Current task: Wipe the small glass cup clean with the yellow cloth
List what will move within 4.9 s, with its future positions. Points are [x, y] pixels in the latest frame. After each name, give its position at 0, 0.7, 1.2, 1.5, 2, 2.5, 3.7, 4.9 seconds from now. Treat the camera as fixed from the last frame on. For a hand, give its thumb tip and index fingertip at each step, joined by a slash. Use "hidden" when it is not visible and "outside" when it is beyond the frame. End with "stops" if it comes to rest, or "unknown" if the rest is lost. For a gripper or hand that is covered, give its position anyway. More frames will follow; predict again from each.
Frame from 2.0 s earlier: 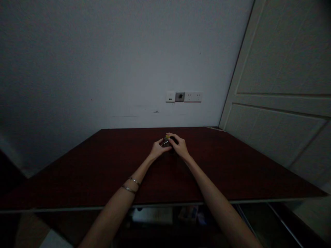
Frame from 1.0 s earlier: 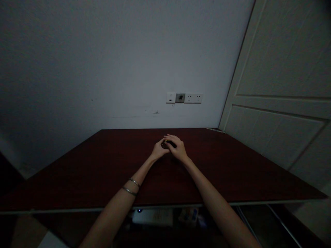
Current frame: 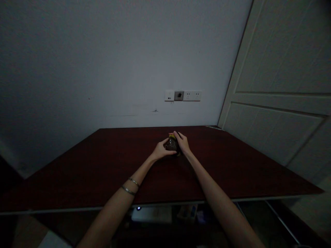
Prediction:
small glass cup: [171, 144] [168, 142] [166, 141] [167, 142] [168, 143] [165, 142] [167, 137] [169, 144]
yellow and dark gray cloth: [176, 143] [174, 141] [173, 141] [174, 143] [173, 144] [180, 151] [180, 157] [175, 141]
left hand: [175, 153]/[172, 138] [173, 149]/[171, 138] [171, 146]/[169, 139] [173, 150]/[170, 138] [173, 151]/[171, 141] [169, 144]/[167, 142] [166, 149]/[164, 133] [174, 153]/[169, 139]
right hand: [174, 132]/[170, 134] [173, 133]/[169, 132] [173, 134]/[169, 132] [172, 136]/[168, 135] [171, 136]/[168, 135] [178, 131]/[176, 135] [168, 139]/[168, 137] [176, 129]/[178, 128]

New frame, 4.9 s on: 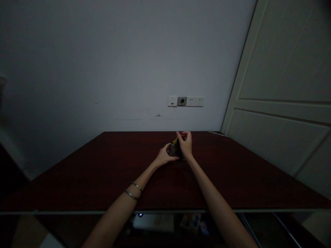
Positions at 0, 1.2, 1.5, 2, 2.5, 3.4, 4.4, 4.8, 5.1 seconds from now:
small glass cup: [172, 149] [166, 145] [168, 145] [170, 146] [168, 145] [164, 145] [165, 144] [169, 147] [165, 143]
yellow and dark gray cloth: [179, 147] [172, 146] [174, 143] [176, 144] [177, 144] [175, 146] [173, 146] [177, 144] [174, 146]
left hand: [177, 159]/[173, 144] [173, 152]/[166, 139] [174, 154]/[169, 139] [176, 154]/[170, 141] [175, 152]/[169, 141] [172, 152]/[167, 143] [173, 151]/[166, 142] [176, 154]/[169, 142] [172, 146]/[165, 141]
right hand: [179, 134]/[181, 133] [171, 148]/[168, 140] [171, 142]/[169, 136] [174, 141]/[171, 137] [175, 141]/[173, 136] [171, 154]/[165, 147] [172, 148]/[168, 142] [173, 140]/[171, 138] [173, 143]/[170, 138]

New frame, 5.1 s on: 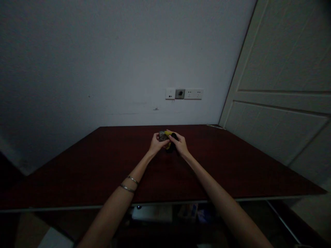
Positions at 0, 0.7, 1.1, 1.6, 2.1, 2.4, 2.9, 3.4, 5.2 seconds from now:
yellow and dark gray cloth: [171, 139] [170, 139] [169, 139] [171, 139] [180, 140] [177, 149] [176, 148] [178, 154] [174, 138]
left hand: [169, 140]/[162, 134] [170, 143]/[163, 136] [170, 143]/[163, 137] [169, 140]/[164, 137] [168, 139]/[164, 136] [169, 140]/[166, 138] [170, 141]/[170, 142] [171, 152]/[170, 138] [169, 146]/[168, 137]
right hand: [170, 136]/[167, 132] [173, 142]/[166, 135] [172, 141]/[165, 135] [172, 141]/[167, 135] [181, 131]/[181, 126] [172, 145]/[172, 130] [168, 150]/[168, 134] [169, 144]/[168, 139] [162, 145]/[158, 141]

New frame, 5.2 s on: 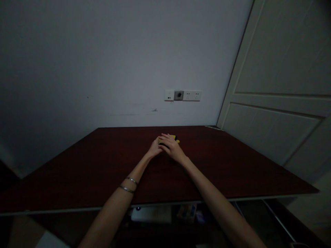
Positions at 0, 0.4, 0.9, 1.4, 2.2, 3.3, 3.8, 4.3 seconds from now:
yellow and dark gray cloth: [173, 139] [167, 137] [170, 137] [171, 141] [171, 139] [168, 141] [168, 142] [171, 141]
right hand: [161, 146]/[157, 142] [165, 137]/[162, 133] [169, 135]/[166, 131] [171, 134]/[169, 132] [172, 133]/[170, 130] [165, 145]/[163, 141] [164, 145]/[162, 142] [170, 139]/[168, 136]

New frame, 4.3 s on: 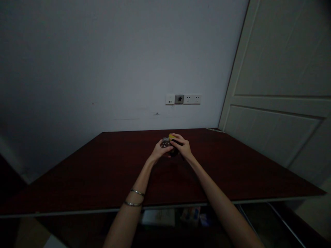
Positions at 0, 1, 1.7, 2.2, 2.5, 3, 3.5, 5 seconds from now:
yellow and dark gray cloth: [174, 144] [184, 162] [186, 162] [185, 165] [186, 159] [175, 143] [174, 143] [171, 143]
left hand: [173, 148]/[169, 140] [172, 145]/[170, 144] [173, 158]/[166, 137] [174, 155]/[170, 144] [172, 153]/[167, 141] [174, 155]/[169, 140] [173, 154]/[167, 139] [171, 150]/[164, 138]
right hand: [172, 142]/[170, 139] [169, 156]/[168, 137] [171, 146]/[170, 140] [168, 150]/[167, 144] [177, 146]/[176, 140] [172, 132]/[176, 129] [173, 136]/[175, 134] [168, 151]/[163, 144]

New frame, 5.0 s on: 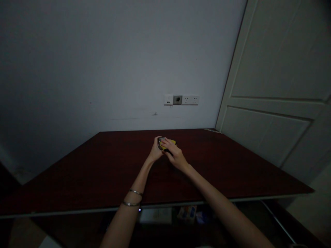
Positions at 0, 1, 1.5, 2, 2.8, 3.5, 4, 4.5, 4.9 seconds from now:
yellow and dark gray cloth: [169, 143] [170, 142] [170, 143] [170, 143] [173, 145] [170, 144] [171, 143] [181, 158] [180, 164]
right hand: [166, 151]/[161, 144] [165, 139]/[162, 136] [166, 143]/[162, 140] [165, 142]/[162, 140] [170, 144]/[166, 139] [169, 146]/[163, 141] [168, 143]/[164, 140] [173, 145]/[172, 140] [166, 157]/[167, 138]

